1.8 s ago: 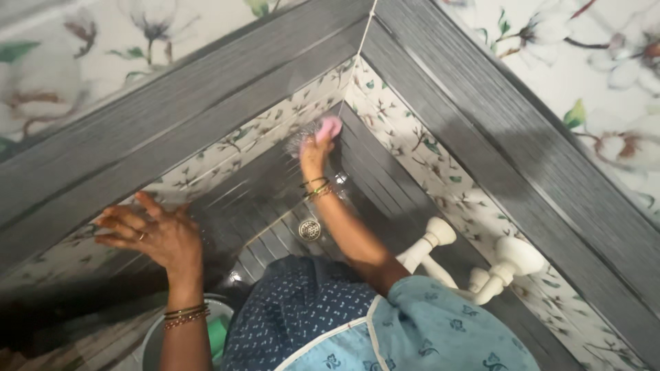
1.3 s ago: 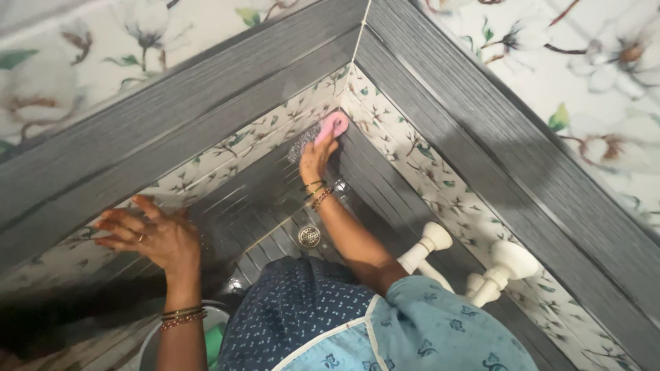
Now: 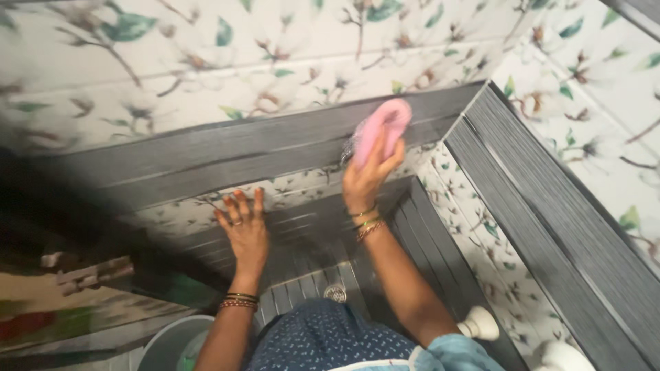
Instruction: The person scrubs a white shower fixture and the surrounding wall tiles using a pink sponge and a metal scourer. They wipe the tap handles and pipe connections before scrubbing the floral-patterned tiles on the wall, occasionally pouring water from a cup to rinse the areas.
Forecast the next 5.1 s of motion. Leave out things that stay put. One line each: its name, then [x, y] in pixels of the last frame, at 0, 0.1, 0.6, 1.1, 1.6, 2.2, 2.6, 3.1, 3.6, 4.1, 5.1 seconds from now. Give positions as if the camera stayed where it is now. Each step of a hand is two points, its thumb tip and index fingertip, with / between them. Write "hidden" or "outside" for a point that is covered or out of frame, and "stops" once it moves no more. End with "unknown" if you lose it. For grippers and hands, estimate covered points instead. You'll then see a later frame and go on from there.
pink scrubber with metal scourer: [377, 132] [329, 157] [295, 158] [275, 126] [235, 45] [176, 201] [244, 174] [273, 177] [275, 176] [274, 176] [289, 181]
left hand: [258, 213]/[258, 190] [256, 215]/[258, 190] [263, 222]/[253, 192] [246, 221]/[218, 194] [217, 227]/[187, 205] [262, 274]/[249, 265] [224, 255]/[217, 234] outside outside outside outside
right hand: [352, 164]/[373, 136] [329, 178]/[335, 152] [299, 177]/[298, 156] [269, 153]/[269, 128] [228, 81]/[227, 34] [200, 206]/[190, 195] [255, 194]/[237, 171] [279, 201]/[268, 171] [280, 200]/[270, 171] [279, 200]/[270, 170] [293, 203]/[283, 172]

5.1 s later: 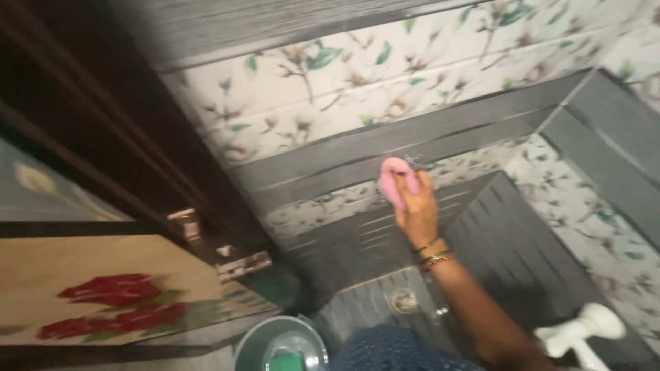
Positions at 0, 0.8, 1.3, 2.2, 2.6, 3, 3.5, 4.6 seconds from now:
pink scrubber with metal scourer: [398, 180] [374, 181] [395, 184] [404, 175] [457, 144] [392, 162] [378, 165] [424, 117]
left hand: [135, 276]/[117, 260] [165, 257]/[148, 239] [216, 242]/[203, 222] [274, 270]/[268, 245] [344, 259]/[352, 238] [358, 197]/[361, 175] [354, 204]/[354, 188] [356, 201]/[354, 184]
right hand: [399, 202]/[395, 171] [381, 201]/[383, 175] [397, 205]/[398, 173] [387, 194]/[404, 171] [438, 166]/[461, 137] [376, 184]/[395, 156] [388, 168]/[431, 158] [396, 135]/[416, 110]

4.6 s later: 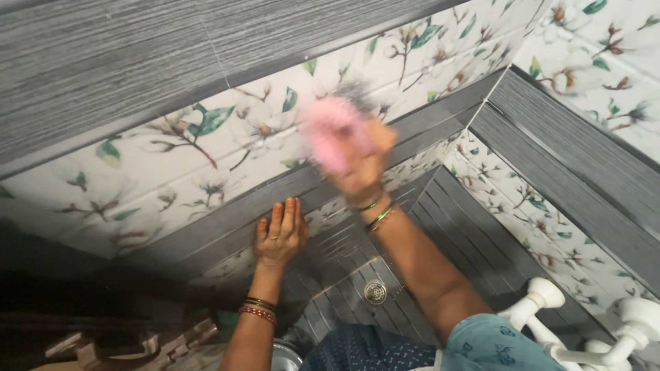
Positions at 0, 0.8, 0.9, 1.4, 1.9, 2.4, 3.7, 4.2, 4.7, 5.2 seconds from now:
pink scrubber with metal scourer: [338, 129] [210, 195] [248, 146] outside [321, 111] [450, 82] [438, 168] [465, 147] [428, 152] [416, 196]
right hand: [313, 155]/[329, 122] [230, 203]/[224, 173] [256, 175]/[260, 138] outside [317, 125]/[330, 80] [419, 102]/[465, 83] [445, 156]/[443, 151] [442, 153]/[472, 143] [406, 170]/[425, 159] [412, 189]/[429, 184]

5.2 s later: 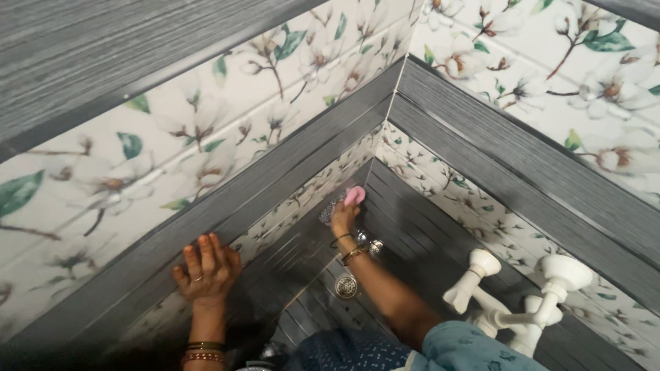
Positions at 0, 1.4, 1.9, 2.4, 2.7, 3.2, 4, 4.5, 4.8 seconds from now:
pink scrubber with metal scourer: [349, 200] [327, 189] [318, 239] [307, 239] [297, 232] [276, 282] [215, 280] [370, 160] [255, 254]
left hand: [222, 247]/[207, 231] [228, 244]/[214, 227] [227, 298]/[200, 282] [193, 283]/[121, 296] [200, 278]/[122, 299] [188, 288]/[142, 281] [181, 295]/[141, 286] [200, 290]/[129, 299] [196, 289]/[127, 299]
right hand: [342, 194]/[360, 185] [303, 212]/[323, 194] [308, 235]/[321, 223] [296, 243]/[311, 226] [282, 247]/[299, 226] [270, 305]/[251, 305] [224, 282]/[222, 278] [350, 174]/[370, 156] [269, 254]/[262, 247]

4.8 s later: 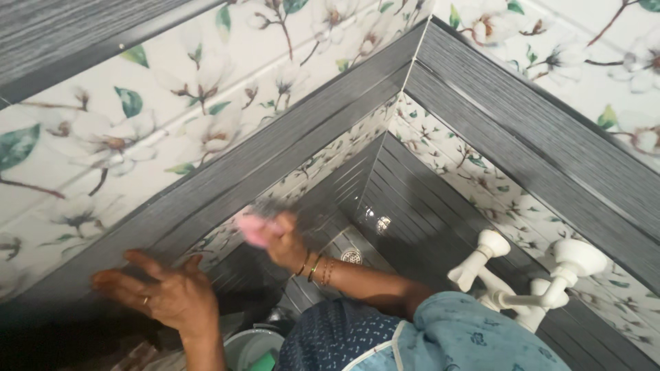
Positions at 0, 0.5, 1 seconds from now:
pink scrubber with metal scourer: [260, 226] [384, 144] [225, 212]
right hand: [274, 227]/[267, 219] [363, 160]/[382, 145] [233, 213]/[234, 203]

